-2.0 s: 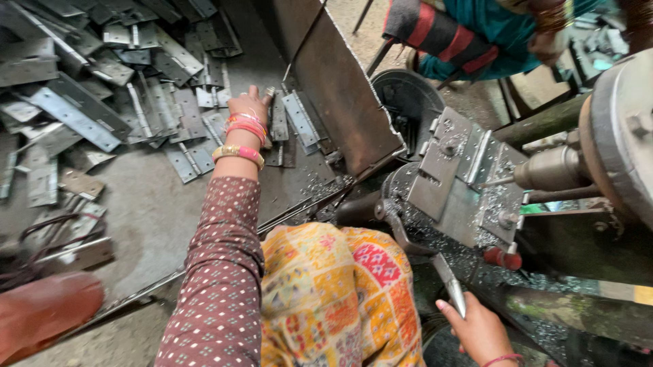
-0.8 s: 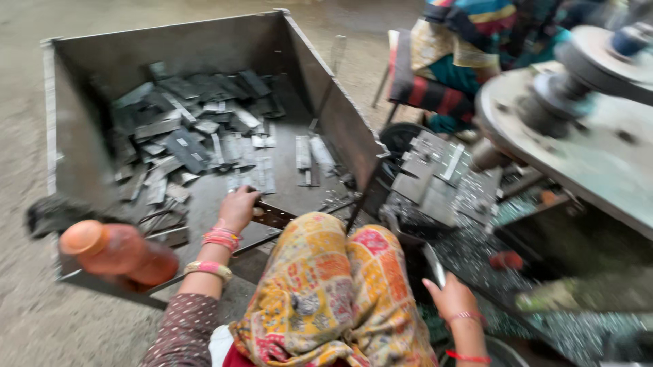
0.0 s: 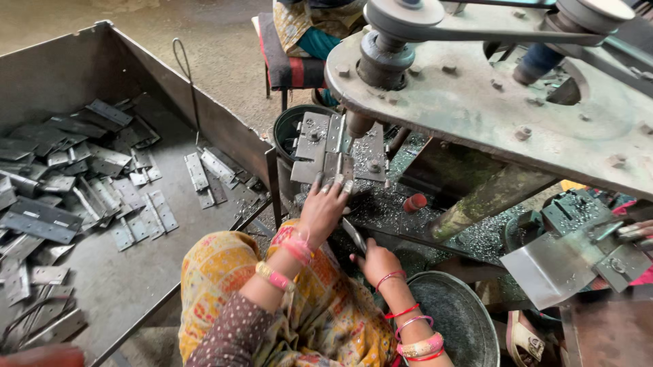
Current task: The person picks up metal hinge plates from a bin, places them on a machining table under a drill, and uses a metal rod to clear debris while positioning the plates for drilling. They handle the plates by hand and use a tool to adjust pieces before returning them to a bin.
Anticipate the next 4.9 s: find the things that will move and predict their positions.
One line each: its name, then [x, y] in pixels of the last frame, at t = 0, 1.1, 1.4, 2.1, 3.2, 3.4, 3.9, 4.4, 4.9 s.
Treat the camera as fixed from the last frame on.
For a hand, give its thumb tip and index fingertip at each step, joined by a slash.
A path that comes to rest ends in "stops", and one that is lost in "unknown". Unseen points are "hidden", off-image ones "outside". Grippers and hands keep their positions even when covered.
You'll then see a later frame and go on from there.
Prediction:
metal lever handle: [354, 236] [361, 231] [360, 233] [362, 228] [362, 238] [360, 242] [358, 246] [362, 237] [376, 231]
brownish steel hinge: [339, 168] [346, 166] [347, 161] [346, 156] [348, 146] [348, 145] [348, 137] [349, 135] [355, 187]
left hand: [347, 210]/[346, 190] [341, 194]/[339, 184] [340, 192]/[338, 181] [339, 182]/[336, 171] [341, 181]/[342, 174] [339, 182]/[341, 177] [337, 167]/[338, 166] [337, 167]/[336, 164] [344, 208]/[350, 190]
right hand: [353, 257]/[371, 249] [360, 251]/[378, 246] [357, 256]/[375, 246] [360, 248]/[378, 242] [361, 259]/[379, 253] [359, 269]/[378, 260] [356, 266]/[374, 263] [357, 261]/[376, 254] [390, 209]/[407, 198]

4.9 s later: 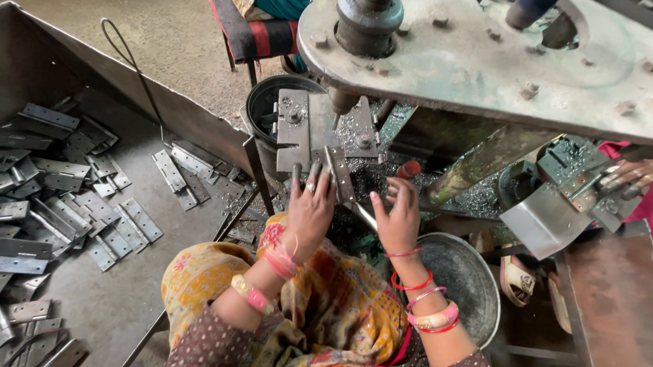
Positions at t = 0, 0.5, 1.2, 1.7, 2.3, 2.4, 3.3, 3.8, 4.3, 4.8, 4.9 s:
metal lever handle: [365, 216] [365, 216] [365, 216] [349, 220] [350, 211] [351, 212] [353, 215] [352, 220] [350, 222] [369, 227] [370, 223]
brownish steel hinge: [334, 173] [320, 142] [327, 152] [325, 150] [324, 137] [323, 134] [327, 125] [327, 124] [325, 112] stops
left hand: [325, 198]/[329, 177] [317, 163]/[317, 156] [334, 177]/[320, 166] [322, 181]/[317, 166] [323, 165]/[317, 153] [322, 164]/[317, 148] [321, 159]/[320, 154] [324, 164]/[323, 157] [318, 152]/[317, 146] [249, 130]/[244, 123] [183, 154]/[177, 152]
right hand: [374, 194]/[390, 180] [374, 198]/[390, 185] [370, 202]/[382, 191] [352, 245]/[370, 229] [352, 235]/[371, 221] [352, 237]/[370, 227] [351, 235]/[371, 225] [351, 244]/[369, 233] [353, 250]/[369, 240] [366, 248]/[385, 234] [370, 243]/[390, 237]

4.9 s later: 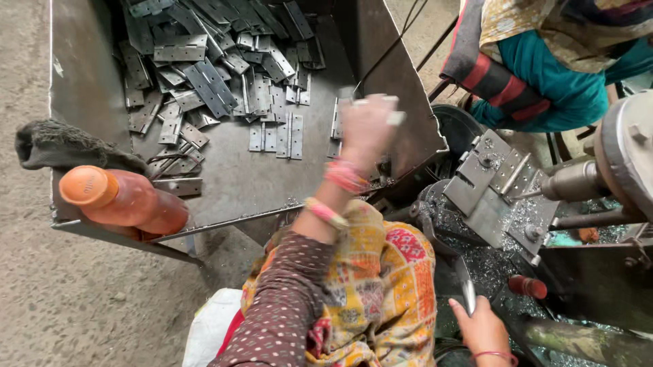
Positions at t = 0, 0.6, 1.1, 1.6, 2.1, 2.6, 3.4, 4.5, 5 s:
metal lever handle: [466, 285] [467, 280] [462, 281] [462, 274] [468, 271] [474, 277] [470, 275] [478, 271] [469, 271]
blue-grey steel hinge: [290, 136] [307, 165] [306, 174] [363, 157] [481, 201] [499, 202] [500, 202] [511, 181] [516, 179]
left hand: [391, 117]/[387, 112] [317, 186]/[318, 184] [303, 149]/[296, 137] [370, 145]/[367, 130] [462, 224]/[461, 207] [484, 228]/[481, 216] [477, 228]/[477, 218] [482, 209]/[482, 204] [487, 211]/[485, 206]
right hand: [453, 302]/[473, 312] [455, 299]/[474, 309] [449, 298]/[470, 305] [441, 289]/[461, 295] [444, 289]/[465, 292] [451, 293]/[473, 299] [447, 290]/[468, 294] [451, 286]/[474, 290] [446, 291]/[467, 293]

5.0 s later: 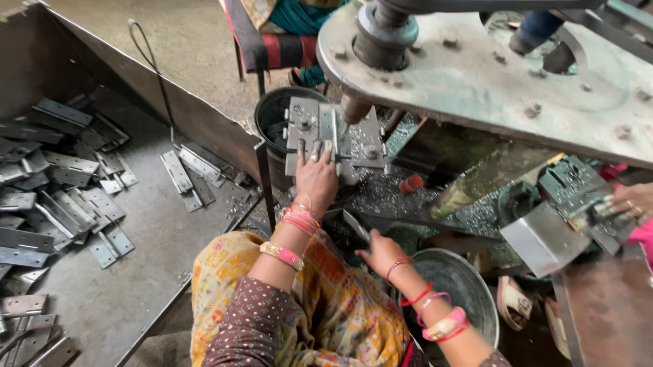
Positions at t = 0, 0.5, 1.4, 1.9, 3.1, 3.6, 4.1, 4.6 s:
blue-grey steel hinge: [334, 131] [335, 119] [332, 120] [331, 164] [328, 167] [334, 156] [332, 145] [337, 131]
left hand: [332, 170]/[331, 167] [329, 153]/[327, 154] [326, 155]/[324, 156] [329, 197]/[328, 186] [341, 195]/[322, 169] [337, 181]/[328, 171] [339, 169]/[328, 158] [332, 163]/[332, 159]
right hand: [358, 251]/[375, 239] [359, 253]/[377, 244] [355, 253]/[372, 249] [365, 210]/[385, 194] [378, 208]/[394, 195] [355, 252]/[374, 235] [358, 253]/[376, 245] [362, 239]/[379, 231]

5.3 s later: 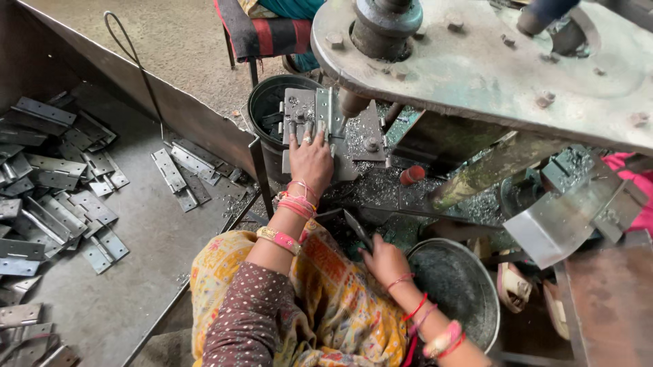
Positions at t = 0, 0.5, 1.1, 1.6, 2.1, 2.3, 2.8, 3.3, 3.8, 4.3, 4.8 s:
metal lever handle: [357, 228] [367, 231] [375, 230] [356, 221] [351, 218] [353, 217] [355, 214] [354, 211] [352, 211] [350, 224] [354, 225]
grey steel hinge: hidden hidden [55, 211] [96, 226] [287, 166] [329, 155] [331, 168] [329, 157] [329, 150] [327, 148] [330, 137]
left hand: [331, 148]/[326, 145] [318, 138]/[311, 116] [87, 210]/[39, 215] [98, 241]/[93, 244] [289, 187]/[289, 173] [339, 190]/[337, 173] [340, 201]/[327, 189] [332, 192]/[324, 179] [327, 181]/[319, 167] [326, 182]/[319, 174] [337, 173]/[321, 164]
right hand: [359, 250]/[375, 245] [370, 246]/[389, 243] [377, 247]/[396, 229] [364, 239]/[384, 231] [354, 237]/[371, 229] [352, 236]/[370, 229] [351, 232]/[370, 219] [351, 230]/[370, 219] [352, 230]/[371, 219] [349, 245]/[368, 235] [354, 251]/[372, 242]

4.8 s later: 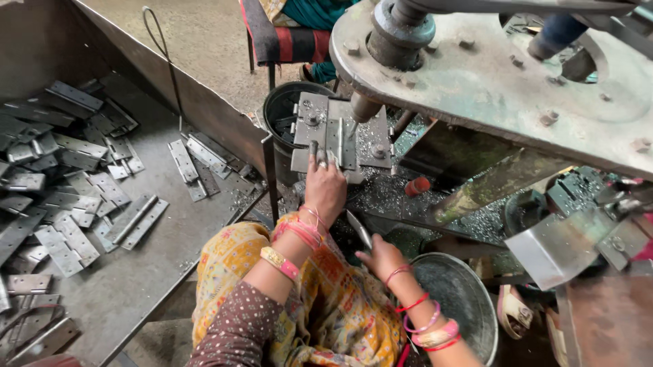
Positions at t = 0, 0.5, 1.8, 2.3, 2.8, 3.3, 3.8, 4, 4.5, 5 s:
metal lever handle: [359, 229] [358, 228] [372, 220] stops
grey steel hinge: [341, 141] [342, 128] [337, 135] [343, 131] [340, 148] [338, 147] [348, 167] [337, 177] [310, 147] [341, 158]
left hand: [345, 177]/[330, 167] [337, 167]/[335, 166] [331, 176]/[327, 175] [344, 182]/[334, 165] [339, 193]/[340, 177] [344, 190]/[330, 171] [336, 190]/[340, 177] [331, 179]/[329, 174] [311, 170]/[297, 147] [346, 185]/[333, 169]
right hand: [358, 255]/[377, 248] [355, 252]/[374, 247] [369, 221]/[387, 209] [385, 213]/[402, 201] [388, 212]/[402, 201] [399, 202]/[406, 195] [387, 186]/[401, 180] [386, 187]/[399, 180] [391, 194]/[403, 187] [388, 196]/[399, 189]

